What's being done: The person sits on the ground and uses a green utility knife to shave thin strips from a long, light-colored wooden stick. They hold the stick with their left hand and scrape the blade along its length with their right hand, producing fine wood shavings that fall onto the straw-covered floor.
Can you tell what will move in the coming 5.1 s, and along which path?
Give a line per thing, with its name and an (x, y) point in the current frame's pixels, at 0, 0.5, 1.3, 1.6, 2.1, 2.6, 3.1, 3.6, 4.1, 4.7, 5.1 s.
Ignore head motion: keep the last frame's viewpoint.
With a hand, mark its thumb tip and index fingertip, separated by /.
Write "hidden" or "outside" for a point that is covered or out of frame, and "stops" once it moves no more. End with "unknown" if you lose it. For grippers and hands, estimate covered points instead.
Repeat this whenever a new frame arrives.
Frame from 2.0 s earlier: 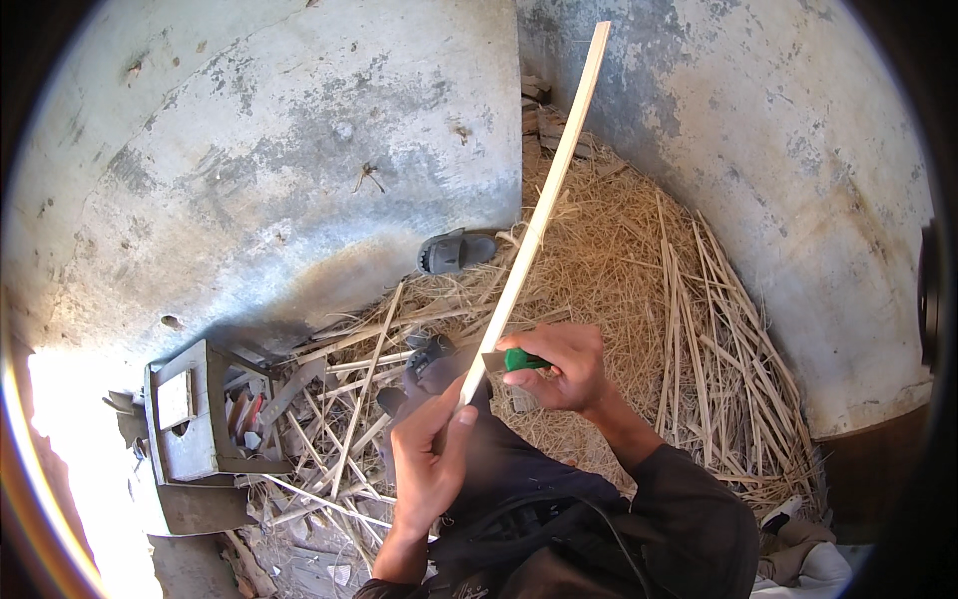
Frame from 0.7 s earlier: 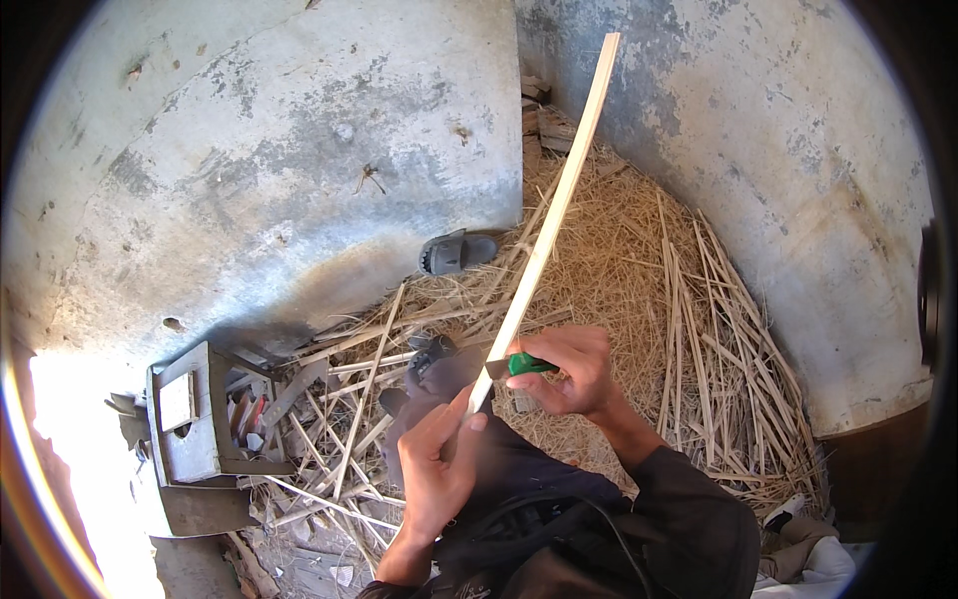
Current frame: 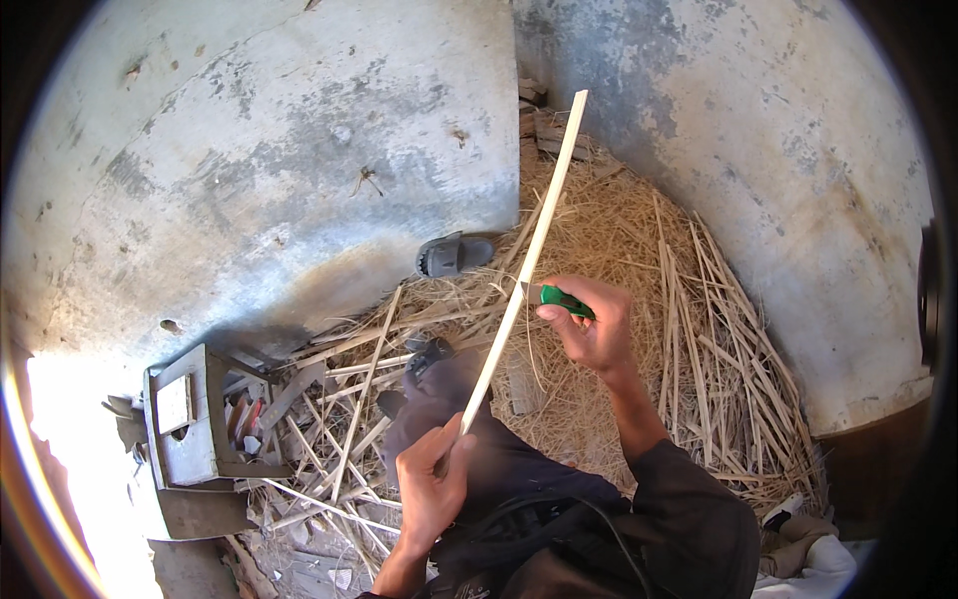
long light wooden stick: (527, 273) (527, 303) (503, 317) (533, 304) (524, 274) (527, 258) (527, 260) (529, 266) (512, 304) (517, 326) (496, 303)
green utility knife: (558, 298) (593, 235) (583, 248) (581, 265) (547, 316) (518, 354) (521, 354) (527, 348) (575, 271) (603, 235) (585, 267)
left hand: (466, 438)/(466, 415) (463, 463)/(463, 441) (456, 450)/(441, 428) (480, 430)/(461, 392) (485, 393)/(470, 369) (487, 391)/(479, 368) (487, 392)/(485, 387) (482, 393)/(486, 396) (468, 429)/(476, 432) (467, 445)/(471, 446) (461, 422)/(460, 421)
right hand: (536, 306)/(543, 287) (575, 236)/(569, 229) (563, 255)/(547, 235) (535, 276)/(527, 265) (535, 323)/(527, 305) (497, 374)/(508, 342) (498, 372)/(514, 339) (508, 360)/(524, 331) (551, 272)/(563, 258) (585, 231)/(581, 226) (571, 269)/(564, 257)

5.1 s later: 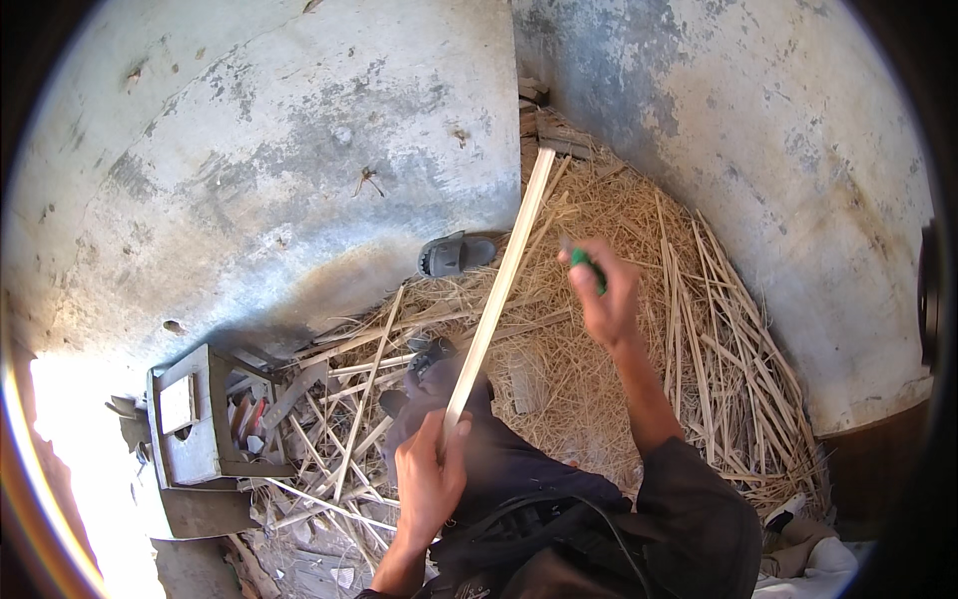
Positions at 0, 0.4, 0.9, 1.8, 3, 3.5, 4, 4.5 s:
long light wooden stick: (495, 302) (519, 266) (526, 278) (508, 320) (508, 299) (528, 271) (530, 277) (524, 313)
green utility knife: (585, 267) (515, 353) (528, 347) (585, 258) (561, 303) (526, 349) (534, 342) (588, 273)
left hand: (460, 421)/(460, 420) (478, 396)/(471, 393) (481, 407)/(484, 410) (465, 440)/(473, 442) (468, 419)/(470, 413) (479, 402)/(487, 408) (478, 411)/(488, 419) (472, 433)/(481, 439)
right hand: (571, 268)/(563, 256) (492, 368)/(505, 341) (508, 362)/(520, 333) (565, 262)/(565, 250) (542, 310)/(542, 291) (503, 364)/(518, 335) (511, 358)/(528, 329) (562, 280)/(566, 266)

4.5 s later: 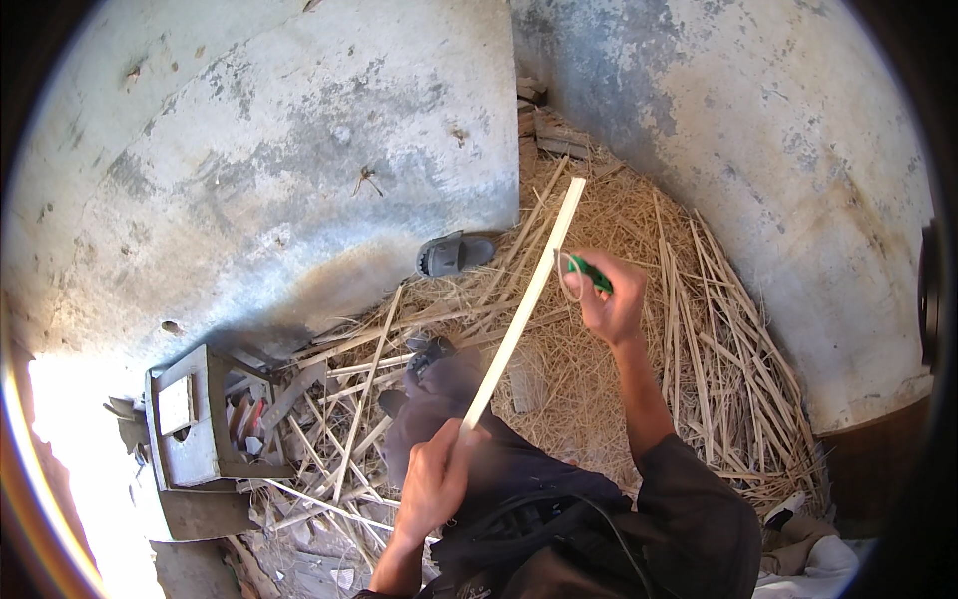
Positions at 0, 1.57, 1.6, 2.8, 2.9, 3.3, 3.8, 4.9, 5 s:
long light wooden stick: (524, 311) (549, 303) (553, 297) (554, 211) (553, 210) (538, 213) (534, 212) (559, 237) (565, 238)
green utility knife: (587, 271) (647, 235) (653, 231) (516, 367) (516, 367) (512, 364) (513, 358) (581, 301) (573, 306)
left hand: (472, 431)/(481, 437) (453, 447)/(436, 412) (449, 448)/(435, 419) (470, 393)/(480, 409) (470, 393)/(478, 409) (463, 396)/(471, 416) (457, 402)/(469, 426) (470, 427)/(478, 443) (479, 423)/(483, 432)
right hand: (561, 278)/(565, 264) (625, 217)/(600, 216) (632, 213)/(606, 212) (497, 385)/(498, 349) (496, 386)/(495, 349) (494, 382)/(492, 345) (496, 375)/(495, 342) (546, 311)/(529, 291) (528, 319)/(515, 300)

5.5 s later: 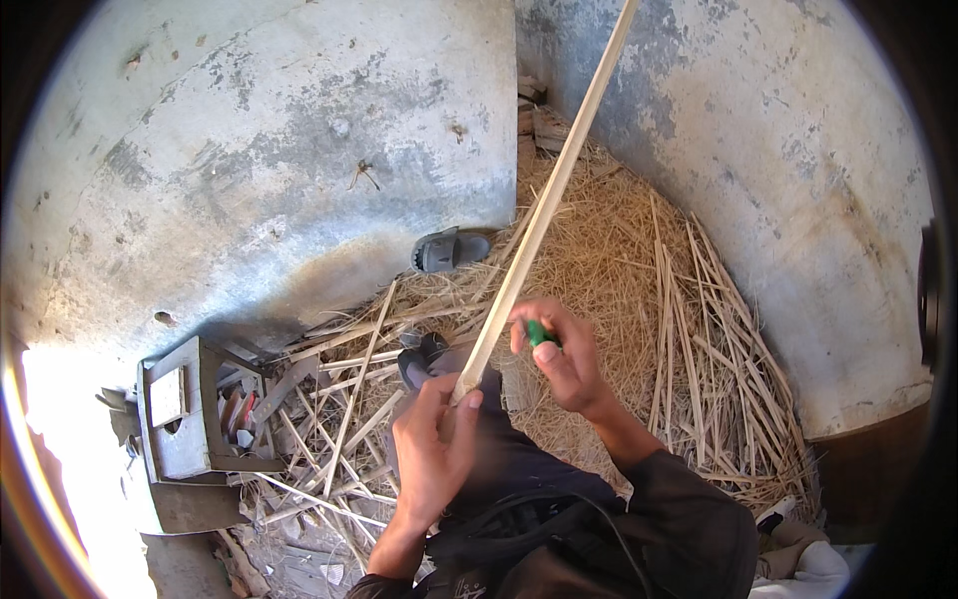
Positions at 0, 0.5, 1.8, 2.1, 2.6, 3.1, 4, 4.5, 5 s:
long light wooden stick: (545, 213) (543, 213) (525, 216) (543, 220) (535, 224) (534, 234) (554, 259) (565, 227) (554, 204)
green utility knife: (539, 334) (512, 368) (534, 347) (529, 348) (532, 337) (546, 321) (574, 286) (538, 346) (518, 362)
left hand: (472, 397)/(460, 387) (474, 391)/(461, 381) (469, 401)/(463, 399) (478, 397)/(464, 390) (476, 404)/(465, 401) (475, 418)/(469, 419) (477, 413)/(466, 397) (484, 403)/(482, 384) (481, 394)/(486, 368)
right hand: (520, 346)/(512, 319) (491, 387)/(496, 350) (515, 357)/(521, 333) (504, 366)/(514, 333) (511, 352)/(519, 319) (524, 332)/(532, 303) (529, 303)/(515, 280) (526, 362)/(512, 323) (496, 381)/(500, 343)

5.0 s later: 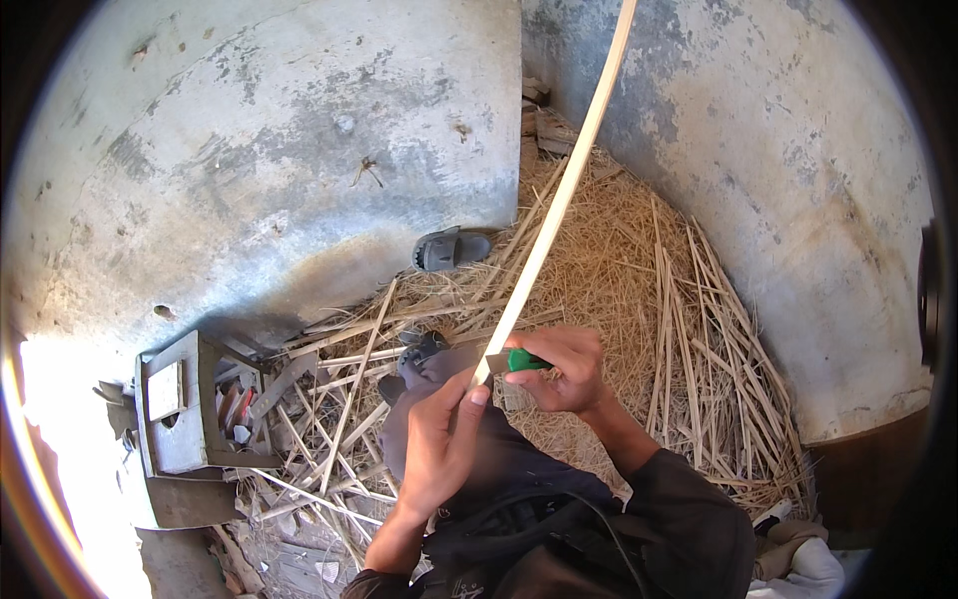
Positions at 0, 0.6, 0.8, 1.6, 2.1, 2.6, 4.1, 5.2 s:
long light wooden stick: (560, 204) (554, 208) (551, 211) (550, 242) (574, 222) (574, 224) (568, 282) (591, 298)
green utility knife: (521, 359) (521, 357) (520, 357) (562, 320) (536, 350) (541, 348) (608, 274) (660, 264)
left hand: (484, 391)/(488, 366) (478, 392)/(483, 368) (480, 393)/(486, 372) (470, 405)/(470, 386) (485, 397)/(481, 363) (486, 402)/(485, 372) (478, 433)/(474, 411) (476, 435)/(474, 416)
right hand: (499, 378)/(504, 340) (500, 371)/(508, 338) (501, 370)/(508, 338) (538, 328)/(546, 309) (513, 366)/(524, 336) (518, 364)/(532, 332) (598, 272)/(562, 264) (627, 257)/(607, 233)

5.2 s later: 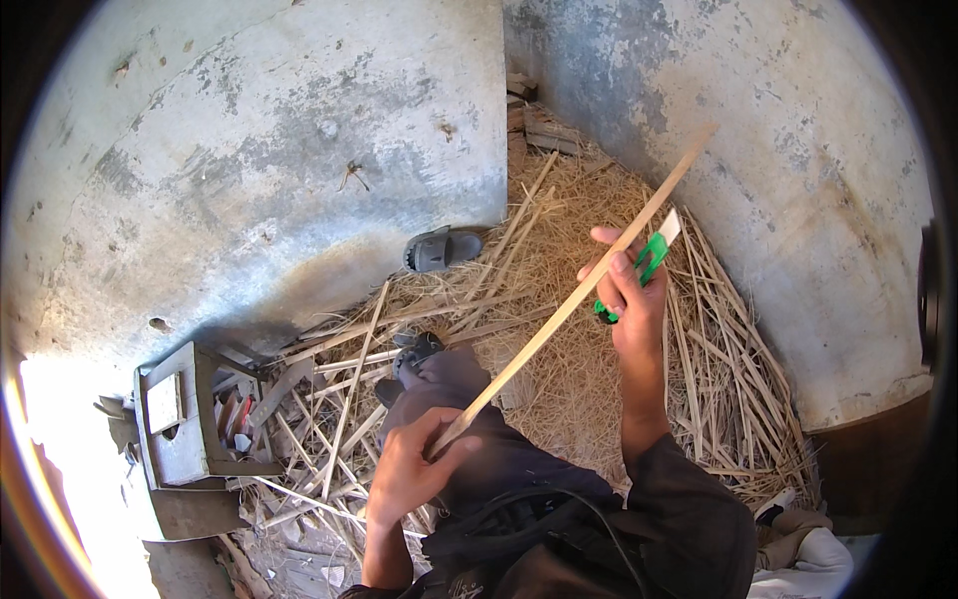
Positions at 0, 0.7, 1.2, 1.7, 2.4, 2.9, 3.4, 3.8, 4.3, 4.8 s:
long light wooden stick: (578, 297) (551, 211) (548, 208) (552, 213) (559, 220) (557, 222) (540, 233) (531, 237) (512, 267) (490, 283)
green utility knife: (648, 259) (520, 362) (512, 365) (521, 356) (528, 352) (534, 345) (542, 318) (549, 299) (566, 248) (571, 166)
left hand: (469, 437)/(465, 419) (464, 401)/(464, 382) (469, 399)/(460, 372) (469, 398)/(463, 375) (473, 404)/(469, 388) (470, 408)/(471, 389) (461, 416)/(468, 402) (453, 425)/(461, 415) (441, 453)/(450, 445) (428, 472)/(441, 464)
right hand: (613, 253)/(592, 229) (498, 382)/(499, 344) (492, 383)/(494, 344) (502, 373)/(504, 334) (506, 368)/(511, 328) (512, 359)/(516, 320) (521, 328)/(525, 296) (525, 307)/(528, 278) (544, 253)/(543, 233) (550, 166)/(551, 161)

